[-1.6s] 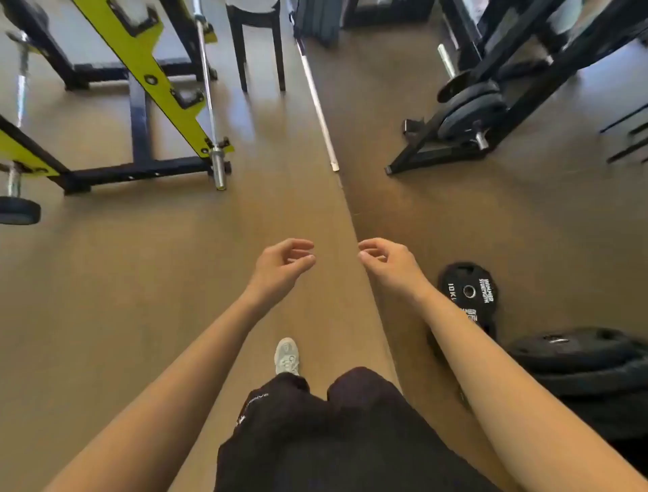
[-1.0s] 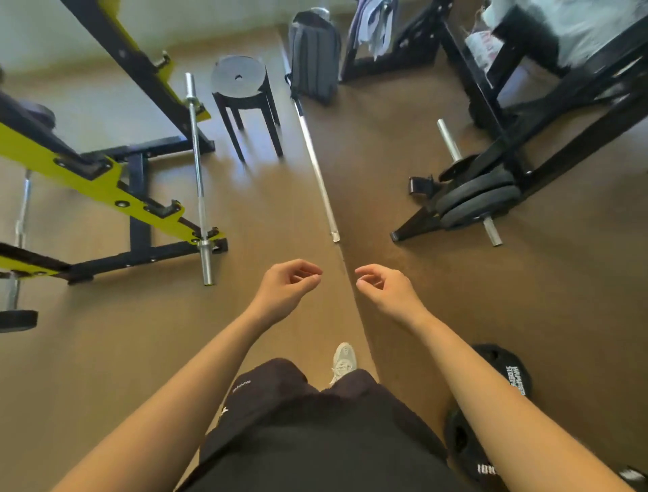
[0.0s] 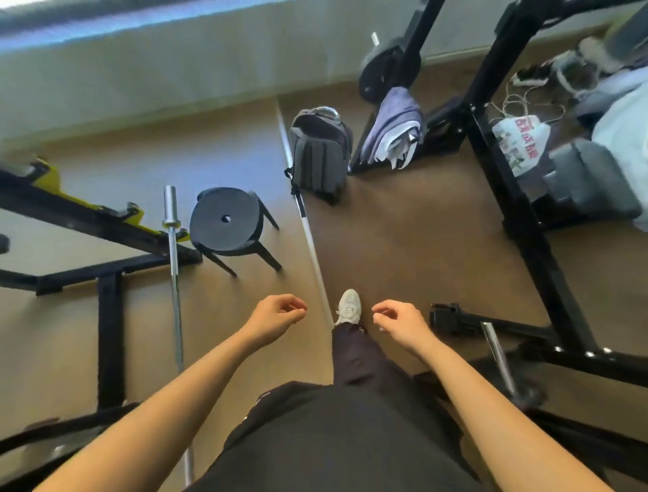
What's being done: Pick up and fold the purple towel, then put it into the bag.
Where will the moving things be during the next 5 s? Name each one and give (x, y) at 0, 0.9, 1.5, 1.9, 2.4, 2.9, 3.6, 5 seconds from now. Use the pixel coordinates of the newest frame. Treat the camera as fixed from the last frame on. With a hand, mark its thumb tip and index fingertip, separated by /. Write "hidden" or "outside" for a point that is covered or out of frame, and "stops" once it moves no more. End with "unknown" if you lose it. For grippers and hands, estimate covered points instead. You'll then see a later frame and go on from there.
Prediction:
purple towel: (393, 118) (393, 118) (397, 127) (398, 114) (399, 79) (326, 6) (309, 73) (275, 124)
left hand: (304, 309)/(306, 310) (363, 114)/(366, 116) (389, 109)/(385, 111) (388, 100)/(382, 93) (385, 46)/(383, 38) outside (285, 40)/(278, 26) (224, 52)/(222, 50)
right hand: (376, 320)/(372, 316) (394, 126)/(394, 132) (404, 105)/(408, 100) (417, 91)/(417, 93) (413, 45)/(417, 41) outside (306, 46)/(312, 51) (318, 123)/(321, 121)

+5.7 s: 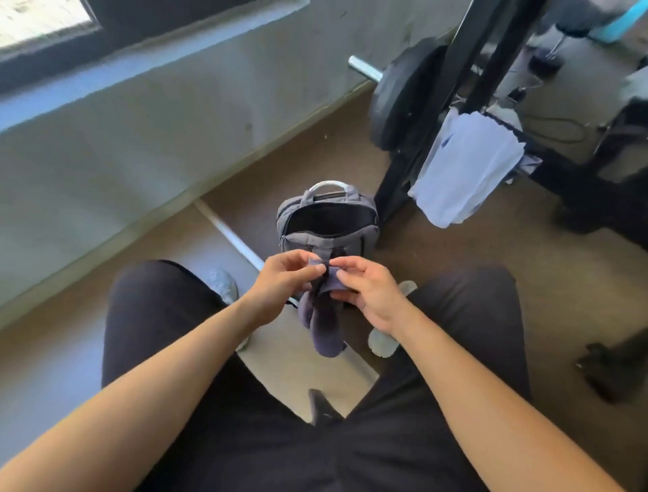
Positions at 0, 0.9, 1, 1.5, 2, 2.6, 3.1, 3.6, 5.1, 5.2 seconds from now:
purple towel: (324, 306) (314, 316) (313, 316) (317, 305) (338, 306) (361, 242) (363, 254) (333, 284) (343, 279) (348, 278)
left hand: (324, 269)/(319, 268) (314, 279)/(319, 277) (313, 280)/(312, 275) (303, 282)/(312, 284) (326, 316)/(314, 317) (353, 265)/(334, 263) (318, 282)/(297, 285) (295, 288)/(279, 288) (286, 298)/(297, 298) (290, 302)/(304, 291)
right hand: (340, 275)/(332, 263) (325, 276)/(329, 270) (324, 276)/(327, 266) (335, 275)/(329, 271) (352, 259)/(346, 256) (375, 206)/(367, 201) (420, 191)/(414, 190) (397, 242)/(391, 234) (377, 227)/(385, 248) (383, 223)/(384, 241)

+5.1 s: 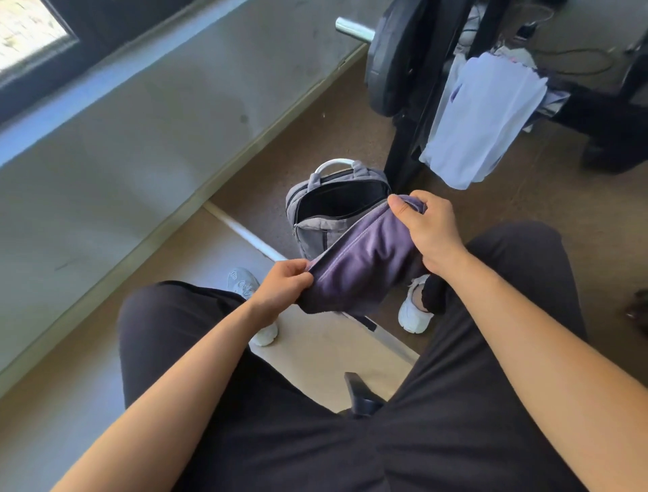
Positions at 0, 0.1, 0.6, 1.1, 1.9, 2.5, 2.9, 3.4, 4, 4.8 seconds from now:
purple towel: (362, 259) (368, 257) (378, 251) (380, 247) (331, 251) (329, 253) (336, 272) (328, 258) (337, 277) (393, 234)
left hand: (307, 286)/(317, 285) (311, 290)/(324, 277) (311, 270)/(317, 267) (335, 279)/(326, 278) (244, 232)/(247, 221) (257, 231)/(261, 235) (312, 249)/(306, 258) (341, 277)/(329, 260) (315, 281)/(328, 272) (325, 296)/(322, 287)
right hand: (391, 197)/(403, 219) (397, 193)/(401, 212) (414, 183)/(411, 197) (415, 183)/(411, 197) (397, 223)/(395, 224) (399, 224)/(401, 225) (353, 248)/(358, 256) (336, 265)/(335, 257) (361, 258)/(349, 253) (418, 198)/(422, 188)

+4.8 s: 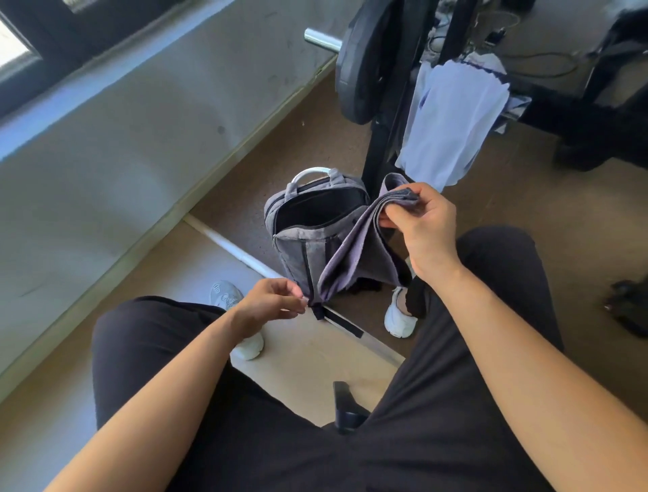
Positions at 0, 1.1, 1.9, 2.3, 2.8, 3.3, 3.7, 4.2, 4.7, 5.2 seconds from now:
purple towel: (364, 243) (333, 228) (320, 265) (308, 268) (317, 271) (318, 264) (313, 258) (319, 253) (314, 266) (317, 272)
left hand: (303, 308)/(300, 299) (300, 271)/(295, 264) (327, 238)/(324, 253) (273, 234)/(290, 235) (287, 251)/(284, 274) (275, 242)/(282, 244) (290, 264)/(276, 239) (290, 270)/(298, 246) (283, 274)/(289, 269) (316, 294)/(311, 271)
right hand: (387, 207)/(389, 197) (342, 167)/(349, 161) (342, 190)/(346, 168) (336, 234)/(313, 262) (336, 244)/(346, 239) (342, 231)/(337, 230) (334, 256)/(335, 219) (352, 251)/(342, 245) (338, 234)/(328, 244) (337, 280)/(322, 249)

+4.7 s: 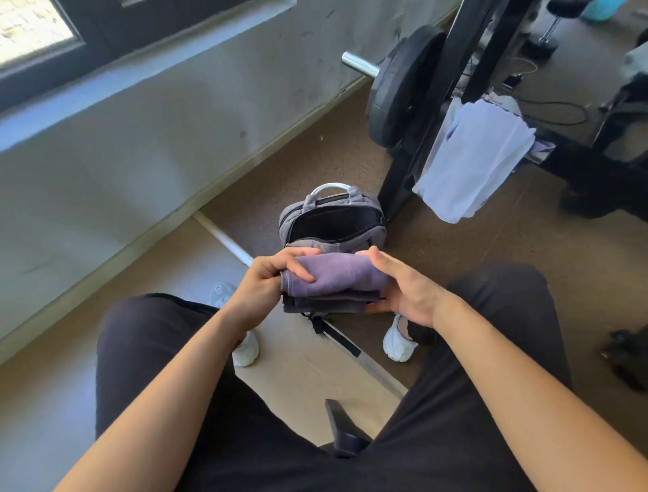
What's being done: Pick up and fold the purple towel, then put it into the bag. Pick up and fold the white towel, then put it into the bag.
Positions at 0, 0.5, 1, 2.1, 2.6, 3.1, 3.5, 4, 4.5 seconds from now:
purple towel: (334, 281) (336, 287) (333, 254) (339, 275) (339, 273) (339, 277) hidden hidden hidden
gray backpack: (332, 226) (332, 226) (332, 226) (337, 246) (334, 248) (332, 248) (335, 249) (341, 250) (341, 250)
left hand: (301, 285)/(311, 281) (334, 310)/(329, 285) (328, 271)/(327, 243) (329, 277)/(315, 227) (331, 268)/(314, 215) (325, 268)/(315, 216) (326, 265)/(320, 218) (358, 227)/(358, 227) (452, 160)/(451, 162)
right hand: (363, 253)/(348, 261) (354, 298)/(343, 265) (345, 261)/(332, 244) (355, 279)/(348, 266) (354, 283)/(346, 270) (348, 279)/(343, 265) (338, 250)/(336, 243) (447, 169)/(458, 167) (504, 149)/(497, 154)

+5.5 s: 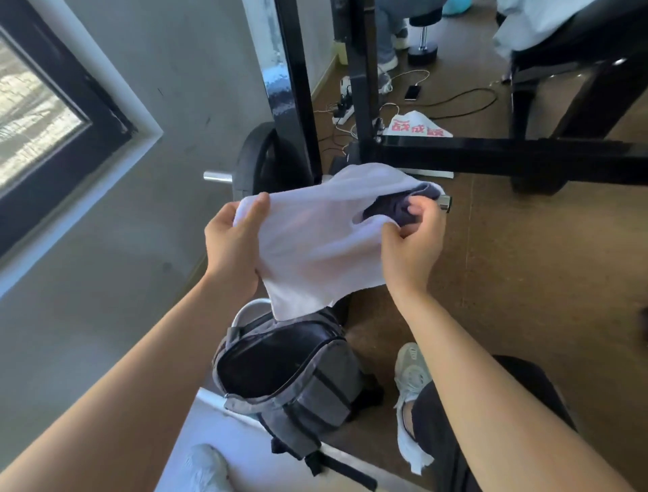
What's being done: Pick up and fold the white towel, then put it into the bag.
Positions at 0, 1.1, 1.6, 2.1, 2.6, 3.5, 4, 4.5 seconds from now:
white towel: (319, 241) (274, 378) (251, 446) (269, 461) (278, 461) outside outside outside
left hand: (264, 196)/(266, 211) (247, 317)/(241, 331) (188, 418)/(171, 443) outside outside outside/(240, 489) outside outside
right hand: (391, 222)/(405, 202) (286, 283)/(287, 279) (282, 378)/(283, 386) (358, 392)/(345, 390) (334, 411)/(353, 410) outside/(243, 459) outside outside

